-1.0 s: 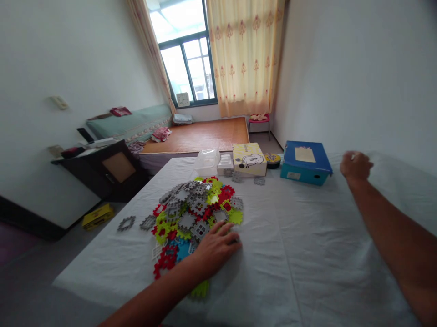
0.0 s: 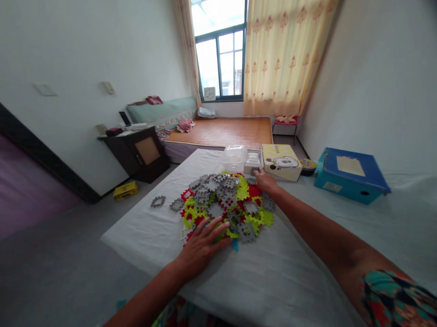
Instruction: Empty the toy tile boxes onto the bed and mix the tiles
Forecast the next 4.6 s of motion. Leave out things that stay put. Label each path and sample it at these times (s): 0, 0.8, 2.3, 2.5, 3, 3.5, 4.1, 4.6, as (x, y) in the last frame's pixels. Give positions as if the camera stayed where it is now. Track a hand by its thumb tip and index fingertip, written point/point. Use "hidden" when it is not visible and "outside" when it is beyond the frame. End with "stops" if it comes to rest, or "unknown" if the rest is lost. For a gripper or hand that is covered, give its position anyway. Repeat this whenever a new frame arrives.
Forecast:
pile of colorful toy tiles: (224, 205) (227, 212) (233, 214) (234, 216) (239, 218) (234, 214) (227, 217) (227, 220)
right hand: (257, 180)/(253, 174) (263, 214)/(259, 193) (234, 189)/(236, 175) (228, 191)/(227, 178) (239, 179)/(233, 171) (270, 259)/(260, 211) (242, 195)/(243, 174) (203, 168)/(202, 167)

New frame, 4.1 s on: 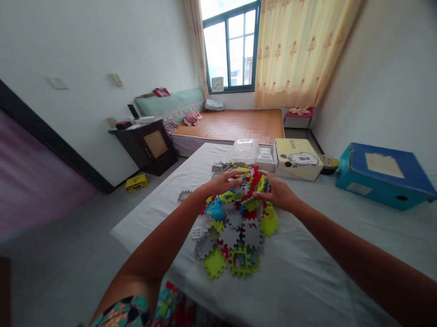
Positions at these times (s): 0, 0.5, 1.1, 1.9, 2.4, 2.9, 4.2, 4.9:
pile of colorful toy tiles: (237, 216) (235, 219) (248, 224) (299, 239) (300, 232) (295, 237) (297, 230) (293, 235)
left hand: (241, 181)/(245, 173) (202, 255)/(197, 211) (225, 258)/(224, 211) unknown
right hand: (254, 194)/(255, 172) (212, 163)/(210, 162) (218, 191)/(216, 183) (270, 198)/(260, 193) (295, 163)/(294, 154) (244, 174)/(239, 174) (244, 268)/(231, 257) (317, 240)/(305, 230)

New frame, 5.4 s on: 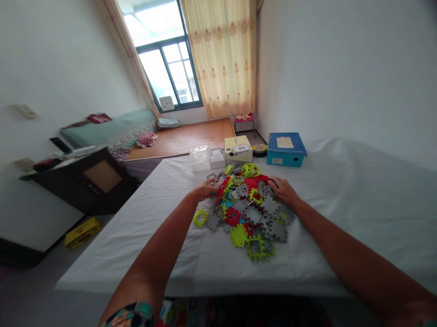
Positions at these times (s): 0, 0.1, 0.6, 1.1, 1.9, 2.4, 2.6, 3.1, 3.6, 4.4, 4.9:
pile of colorful toy tiles: (247, 206) (246, 206) (252, 207) (251, 208) (249, 208) (249, 209) (248, 208) (247, 208) (251, 210) (240, 205) (236, 205)
left hand: (225, 191)/(221, 183) (230, 185)/(226, 178) (246, 171)/(245, 166) (205, 228)/(198, 202) (221, 193)/(222, 188) (241, 178)/(235, 164) (222, 185)/(222, 178) (226, 186)/(225, 188) (248, 175)/(244, 174) (246, 251)/(256, 238) (201, 242)/(197, 211)
right hand: (270, 183)/(267, 181) (269, 184)/(265, 182) (278, 176)/(270, 173) (269, 182)/(262, 179) (267, 185)/(262, 180) (268, 185)/(263, 179) (268, 185)/(263, 181) (267, 187)/(262, 181) (267, 187)/(262, 180) (256, 180)/(254, 176) unknown

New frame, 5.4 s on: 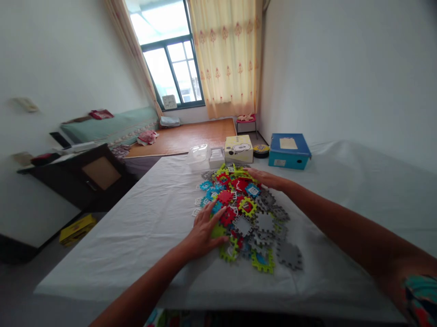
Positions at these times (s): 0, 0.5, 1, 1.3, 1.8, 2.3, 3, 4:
pile of colorful toy tiles: (242, 211) (241, 212) (244, 211) (238, 209) (232, 200) stops
red square toy tile: hidden hidden hidden hidden hidden hidden (253, 176) (269, 174)
left hand: (225, 236)/(223, 207) (204, 186)/(205, 181) (219, 206)/(225, 196) (253, 286)/(267, 260) (230, 192)/(235, 188) (202, 184)/(204, 182) (201, 184)/(207, 186) (198, 185)/(203, 186)
right hand: (250, 172)/(243, 169) (300, 164)/(309, 151) (289, 176)/(290, 159) (293, 278)/(266, 239) (244, 188)/(240, 177) (259, 177)/(256, 176) (260, 185)/(257, 184) (278, 172)/(277, 169)

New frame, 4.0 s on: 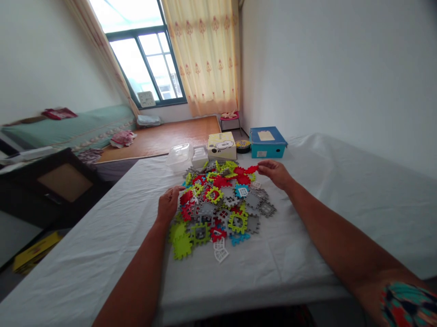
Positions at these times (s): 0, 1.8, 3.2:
red square toy tile: (252, 170) (264, 208) (264, 208)
right hand: (260, 167)/(259, 165) (276, 166)/(277, 163) (285, 166)/(283, 162)

